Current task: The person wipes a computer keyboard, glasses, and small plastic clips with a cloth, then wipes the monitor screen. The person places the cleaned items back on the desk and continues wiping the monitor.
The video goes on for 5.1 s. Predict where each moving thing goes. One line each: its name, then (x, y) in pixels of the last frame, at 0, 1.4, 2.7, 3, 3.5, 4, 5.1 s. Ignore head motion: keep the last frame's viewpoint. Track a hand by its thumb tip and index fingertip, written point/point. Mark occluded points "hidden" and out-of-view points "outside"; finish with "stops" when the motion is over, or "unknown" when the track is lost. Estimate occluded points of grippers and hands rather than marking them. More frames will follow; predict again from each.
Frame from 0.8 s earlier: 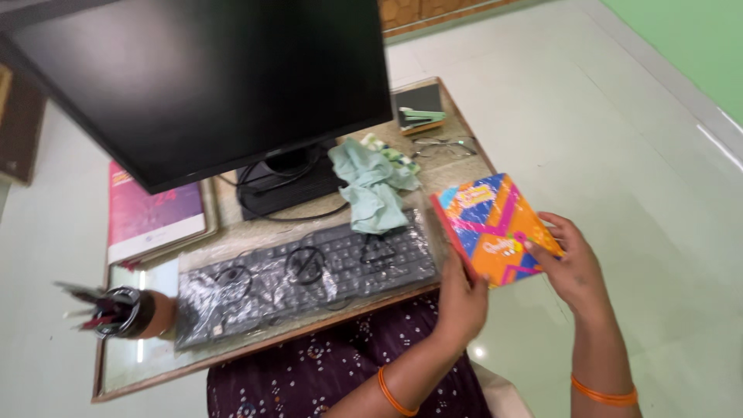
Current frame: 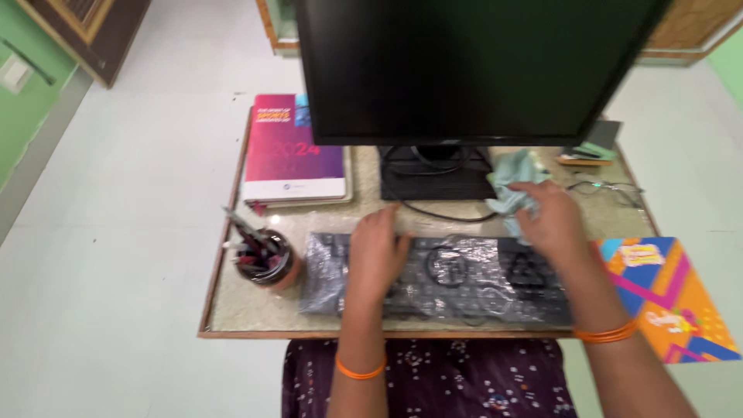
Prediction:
light blue cloth: (515, 188) (527, 264) (462, 273) (535, 227) (546, 103) (346, 99) (442, 37)
green floral cloth: (536, 160) (536, 160) (436, 214) (454, 235) stops
left hand: (409, 233)/(395, 204) (417, 235)/(411, 231) (444, 229)/(444, 222) (449, 239)/(435, 213) (308, 124)/(318, 118) (312, 128)/(330, 115) (313, 124)/(327, 120)
right hand: (516, 212)/(513, 180) (533, 274)/(535, 239) (467, 260)/(468, 235) (577, 185)/(563, 184) (503, 128)/(558, 93) (333, 146)/(328, 98) (418, 81)/(427, 32)

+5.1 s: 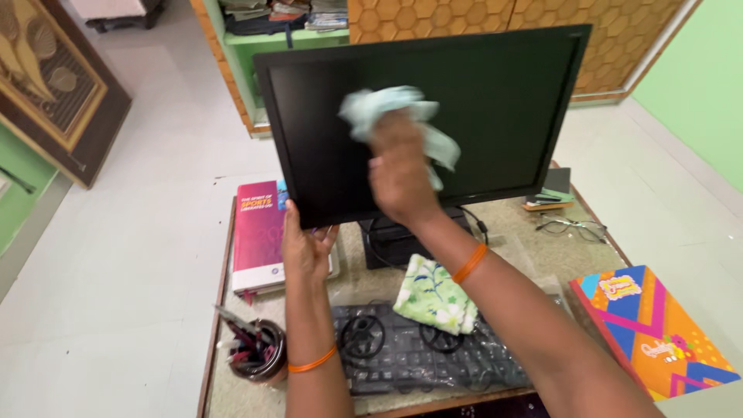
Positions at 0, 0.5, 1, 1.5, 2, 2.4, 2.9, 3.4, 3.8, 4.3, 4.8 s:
light blue cloth: (397, 122) (526, 68) (567, 62) (263, 104) (505, 95) (457, 136) (326, 215) (491, 198) (572, 175) (536, 140) (460, 79)
left hand: (288, 204)/(301, 197) (292, 205)/(306, 198) (291, 204)/(302, 196) (286, 209)/(306, 199) (286, 209)/(295, 199) (278, 213)/(308, 202) (267, 217)/(297, 202) (289, 209)/(302, 204) (288, 213)/(300, 205) (297, 208)/(300, 199) (295, 206)/(298, 197)
right hand: (381, 159)/(383, 120) (533, 39)/(541, 27) (521, 78)/(571, 54) (281, 161)/(242, 121) (488, 138)/(499, 93) (438, 182)/(447, 138) (332, 238)/(307, 225) (507, 213)/(487, 203) (587, 159)/(594, 137) (540, 145)/(582, 106) (459, 55)/(456, 29)

